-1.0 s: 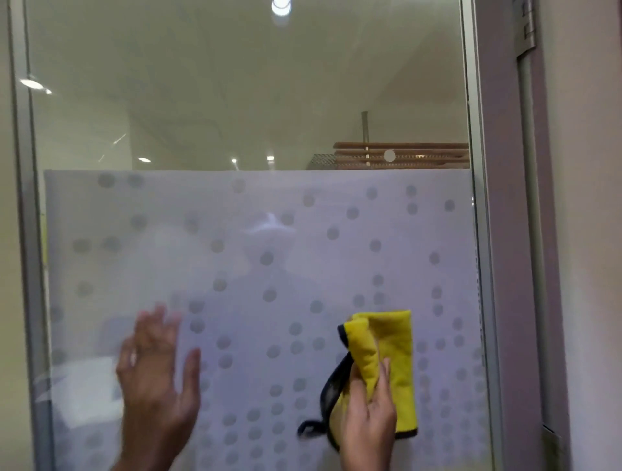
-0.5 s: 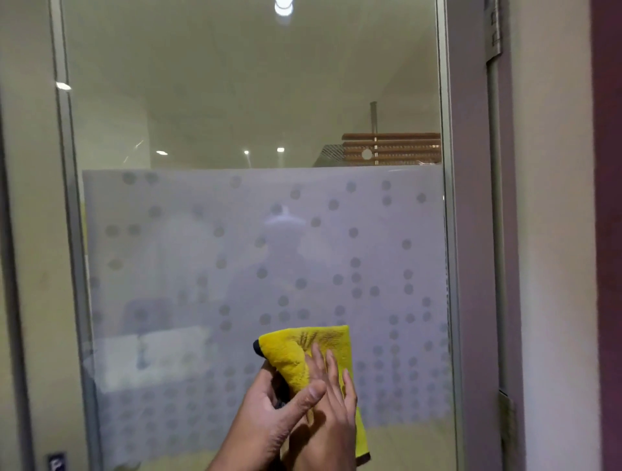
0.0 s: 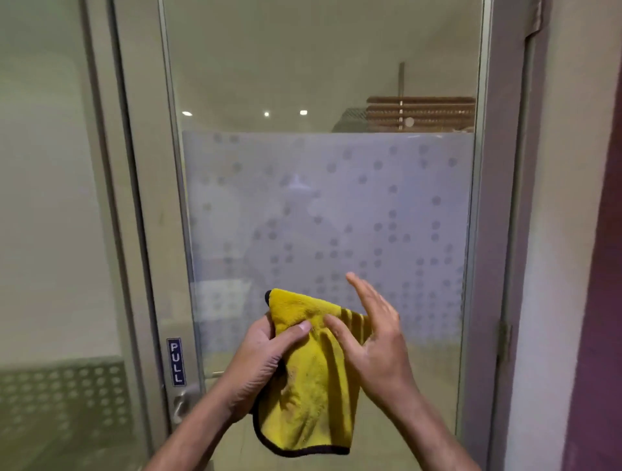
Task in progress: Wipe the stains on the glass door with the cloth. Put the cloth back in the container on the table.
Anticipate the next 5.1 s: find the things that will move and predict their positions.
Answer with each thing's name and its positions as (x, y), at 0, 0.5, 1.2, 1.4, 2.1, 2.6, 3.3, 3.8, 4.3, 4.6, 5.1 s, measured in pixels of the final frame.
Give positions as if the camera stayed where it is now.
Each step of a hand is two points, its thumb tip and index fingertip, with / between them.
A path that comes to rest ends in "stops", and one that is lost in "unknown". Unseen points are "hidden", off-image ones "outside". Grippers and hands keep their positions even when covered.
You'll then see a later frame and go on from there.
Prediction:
yellow cloth with black trim: (317, 399) outside hidden hidden hidden hidden hidden hidden hidden hidden hidden

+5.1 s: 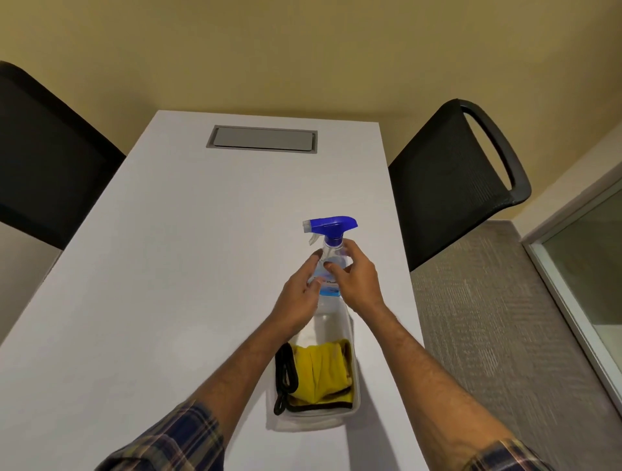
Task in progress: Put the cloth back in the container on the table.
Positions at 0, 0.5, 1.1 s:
clear spray bottle with blue nozzle: (330, 259) (327, 248) (317, 308)
left hand: (322, 274)/(317, 250) (326, 272)/(313, 229) (316, 315)/(303, 289)
right hand: (326, 259)/(336, 243) (327, 257)/(337, 230) (317, 312)/(325, 284)

